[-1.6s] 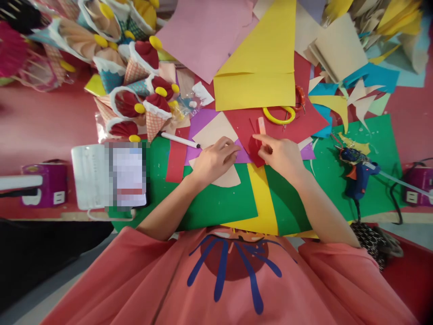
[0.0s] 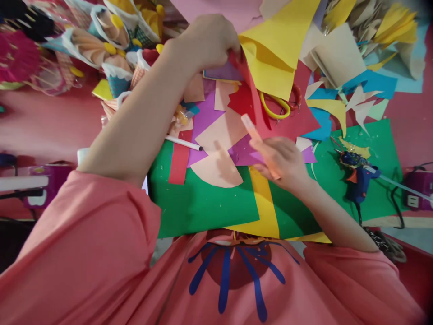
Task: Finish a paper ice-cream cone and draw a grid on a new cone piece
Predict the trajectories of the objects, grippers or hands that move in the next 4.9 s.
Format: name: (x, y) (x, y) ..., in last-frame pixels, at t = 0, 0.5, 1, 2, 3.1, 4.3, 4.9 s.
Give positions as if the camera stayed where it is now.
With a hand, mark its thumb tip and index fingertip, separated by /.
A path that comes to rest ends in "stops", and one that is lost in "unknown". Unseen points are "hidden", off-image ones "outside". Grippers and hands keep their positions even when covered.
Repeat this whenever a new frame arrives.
orange marker: (264, 152) (233, 157) (233, 157) (233, 157) hidden (279, 135) (280, 143)
fan-shaped beige paper piece: (217, 169) (217, 169) (217, 169) (217, 169) (227, 173) (223, 164) (245, 150)
translucent marker cap: (247, 122) (224, 139) (224, 139) hidden hidden hidden (274, 123)
large yellow paper sheet: (277, 50) (288, 30) (278, 18) outside (264, 26) (256, 51) (256, 51)
large red paper sheet: (274, 104) (277, 88) (269, 63) (257, 16) (266, 102) (270, 114) (270, 114)
large pink paper sheet: (220, 11) (249, 11) (238, 1) outside (205, 3) (198, 30) (198, 30)
yellow-handled scissors: (275, 107) hidden hidden hidden (294, 95) (289, 99) (289, 99)
red-handled scissors: (295, 96) hidden hidden hidden (303, 72) (299, 81) (299, 81)
notched beige paper offcut: (223, 131) (223, 131) (223, 131) (250, 128) (219, 129) stops
left hand: (222, 52)/(237, 52) (230, 45)/(241, 44) (220, 35)/(232, 38) (249, 152)/(265, 133) (235, 160)/(241, 155) (235, 164)/(229, 168) (238, 140)/(230, 147)
right hand: (252, 164)/(244, 146) (258, 125)/(247, 106) (284, 82)/(276, 50) outside/(299, 27) (282, 106)/(274, 89) (271, 134)/(267, 124) (258, 143)/(267, 134)

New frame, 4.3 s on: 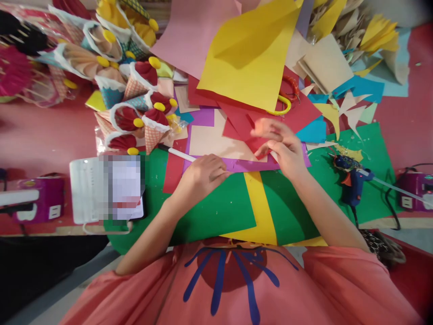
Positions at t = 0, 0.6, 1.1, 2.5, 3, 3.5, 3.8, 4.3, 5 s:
orange marker: (269, 144) (271, 151) (288, 152) (272, 161) (284, 149) (282, 155) (276, 159) (271, 160) (270, 160)
fan-shaped beige paper piece: (218, 172) (239, 157) (238, 160) (234, 171) (237, 165) (236, 176) stops
translucent marker cap: hidden (267, 130) (269, 133) (241, 161) (210, 138) stops
left hand: (229, 171)/(224, 175) (232, 147)/(224, 154) (233, 149)/(229, 145) (238, 157)/(241, 150) (246, 175)/(246, 163) (241, 180)/(246, 169) (237, 179)/(247, 169) stops
right hand: (263, 141)/(259, 132) (252, 150)/(261, 141) (282, 137)/(269, 135) (266, 153)/(260, 159) (282, 138)/(269, 134) (264, 146)/(258, 145) (257, 151)/(259, 154) (254, 152)/(262, 161) (252, 153)/(262, 161)

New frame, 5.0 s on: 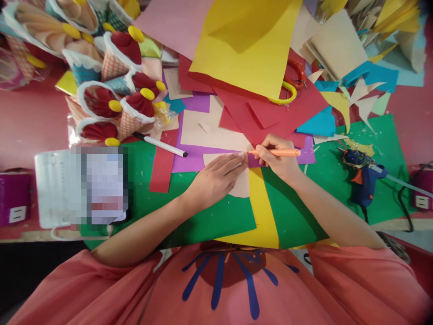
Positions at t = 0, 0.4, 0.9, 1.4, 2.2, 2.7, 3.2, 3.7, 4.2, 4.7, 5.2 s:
fan-shaped beige paper piece: (231, 173) (231, 173) (231, 173) (230, 168) (230, 168) (230, 168) (226, 161) (227, 160) stops
left hand: (233, 175)/(248, 166) (233, 175)/(248, 164) (234, 175)/(244, 165) (229, 170)/(242, 158) (230, 170)/(242, 159) (228, 170)/(242, 160) (228, 168)/(239, 157) (229, 169)/(239, 158) (230, 170)/(240, 160) (229, 169)/(240, 157) (228, 169)/(240, 156)

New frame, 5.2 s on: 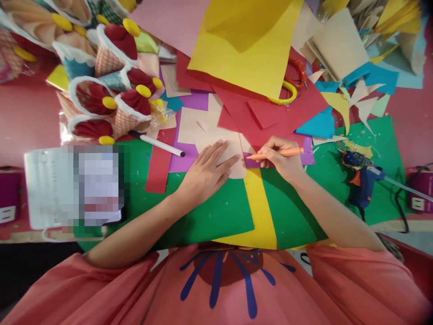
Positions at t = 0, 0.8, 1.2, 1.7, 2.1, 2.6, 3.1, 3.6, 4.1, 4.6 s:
orange marker: (276, 153) (273, 156) (271, 157) (272, 157) (273, 159) (272, 161) (272, 162) (274, 161) (285, 149) (279, 154)
fan-shaped beige paper piece: (225, 157) (221, 155) (221, 155) (221, 155) (221, 155) (221, 155) (221, 155) (221, 155) (237, 176) (234, 175)
left hand: (227, 169)/(239, 156) (225, 168)/(239, 157) (225, 168)/(239, 157) (225, 168)/(238, 157) (225, 168)/(239, 158) (225, 168)/(239, 157) (225, 168)/(239, 157) (225, 168)/(238, 158) (235, 183)/(245, 172) (232, 181)/(244, 172)
right hand: (257, 147)/(263, 157) (254, 152)/(261, 161) (253, 152)/(260, 161) (254, 152)/(259, 161) (255, 155)/(263, 165) (256, 158)/(262, 166) (256, 161)/(266, 169) (257, 157)/(264, 166) (267, 140)/(259, 144) (257, 148)/(253, 152)

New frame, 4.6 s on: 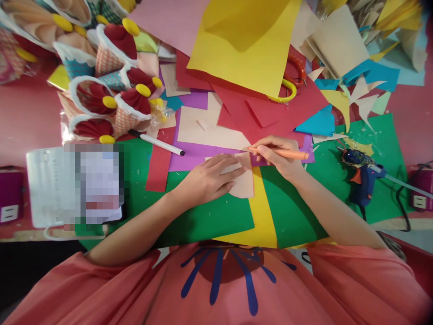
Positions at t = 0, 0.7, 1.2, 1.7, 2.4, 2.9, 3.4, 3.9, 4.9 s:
fan-shaped beige paper piece: (234, 173) (232, 175) (231, 175) (230, 170) (229, 167) (229, 167) (229, 167) (228, 164) (225, 160)
left hand: (232, 180)/(244, 170) (234, 183)/(245, 171) (234, 183)/(245, 171) (233, 178)/(243, 165) (232, 176)/(244, 162) (231, 174)/(243, 158) (231, 174)/(243, 158) (230, 172)/(241, 155) (228, 168)/(237, 153)
right hand: (257, 146)/(252, 151) (252, 149)/(260, 157) (252, 150)/(260, 159) (255, 147)/(257, 151) (254, 147)/(255, 154) (256, 147)/(257, 153) (254, 150)/(256, 158) stops

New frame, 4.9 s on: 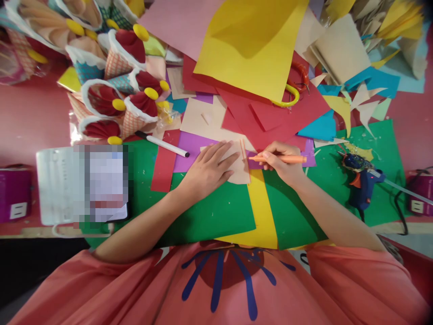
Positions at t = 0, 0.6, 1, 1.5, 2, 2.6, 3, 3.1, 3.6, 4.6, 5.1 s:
orange marker: (278, 159) (273, 161) (279, 160) (273, 162) (274, 163) (275, 163) (274, 165) (274, 164) (273, 166) (278, 158) (278, 158)
fan-shaped beige paper piece: (229, 162) (229, 162) (228, 159) (226, 157) (226, 157) (226, 157) (226, 157) (226, 157) (226, 157) (241, 177) (240, 178)
left hand: (231, 170)/(240, 155) (232, 171)/(242, 160) (232, 171)/(240, 158) (231, 169)/(239, 155) (231, 169)/(239, 155) (231, 169)/(238, 155) (231, 169)/(239, 155) (231, 169)/(239, 155) (231, 169)/(239, 155) (240, 190)/(250, 179) (240, 190)/(249, 178)
right hand: (261, 153)/(262, 161) (255, 157)/(258, 165) (260, 155)/(264, 165) (255, 158)/(258, 166) (256, 161)/(259, 168) (256, 162)/(261, 171) (255, 164)/(262, 173) (256, 163)/(261, 172) (255, 168)/(264, 175) (255, 153)/(253, 160) (254, 154)/(253, 162)

